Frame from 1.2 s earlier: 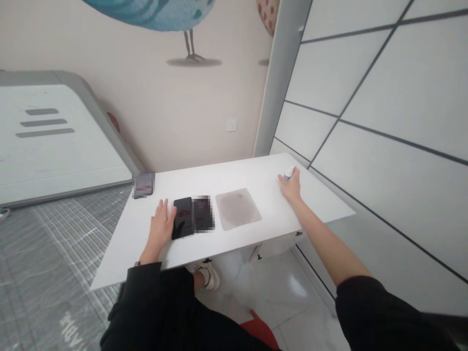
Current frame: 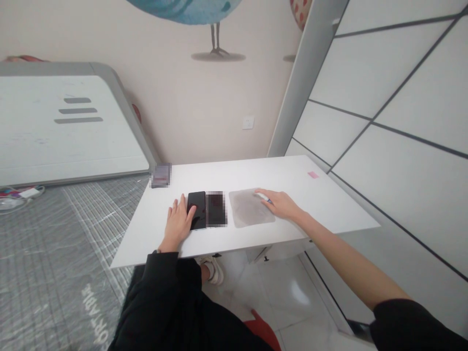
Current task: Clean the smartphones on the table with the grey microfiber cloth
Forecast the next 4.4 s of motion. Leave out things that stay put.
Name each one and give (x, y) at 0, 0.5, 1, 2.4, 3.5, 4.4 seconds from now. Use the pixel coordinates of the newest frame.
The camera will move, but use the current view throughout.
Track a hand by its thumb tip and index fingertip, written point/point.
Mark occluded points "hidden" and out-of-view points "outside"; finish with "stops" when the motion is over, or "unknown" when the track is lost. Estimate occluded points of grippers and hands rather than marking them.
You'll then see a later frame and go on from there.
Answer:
small spray bottle with colorful label: (265, 198) (279, 189) (300, 175) (294, 179) stops
grey microfiber cloth: (251, 207) (251, 207) (251, 207) (203, 211) (188, 212) (190, 219)
white-backed smartphone: (197, 210) (197, 210) (197, 210) (211, 221) (191, 214) (188, 218)
left hand: (193, 208)/(184, 196) (193, 209)/(186, 197) (191, 209)/(186, 198) (192, 207)/(207, 197) (172, 218)/(187, 201) (169, 216)/(190, 202)
right hand: (262, 201)/(254, 192) (275, 188)/(273, 176) (295, 178)/(310, 169) (205, 210)/(201, 210) (186, 225)/(177, 200) (182, 237)/(174, 216)

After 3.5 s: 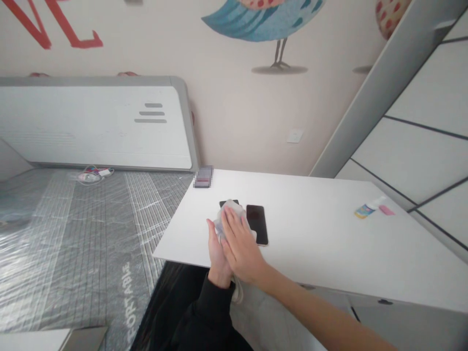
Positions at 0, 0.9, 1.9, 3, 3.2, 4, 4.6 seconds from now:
grey microfiber cloth: (230, 218) (230, 226) (237, 228) (263, 226) (262, 229) (240, 217) (229, 210)
white-backed smartphone: (231, 220) (229, 224) (233, 221) (252, 215) (249, 214) (236, 213) (235, 226)
left hand: (213, 220)/(229, 206) (211, 218)/(233, 209) (215, 219)/(232, 206) (259, 221)/(246, 197) (257, 219)/(233, 194) (226, 209)/(244, 198) (211, 217)/(230, 201)
right hand: (225, 232)/(223, 204) (222, 243)/(215, 219) (222, 239)/(218, 212) (269, 197)/(247, 197) (258, 202)/(242, 201) (227, 236)/(238, 202) (224, 227)/(217, 205)

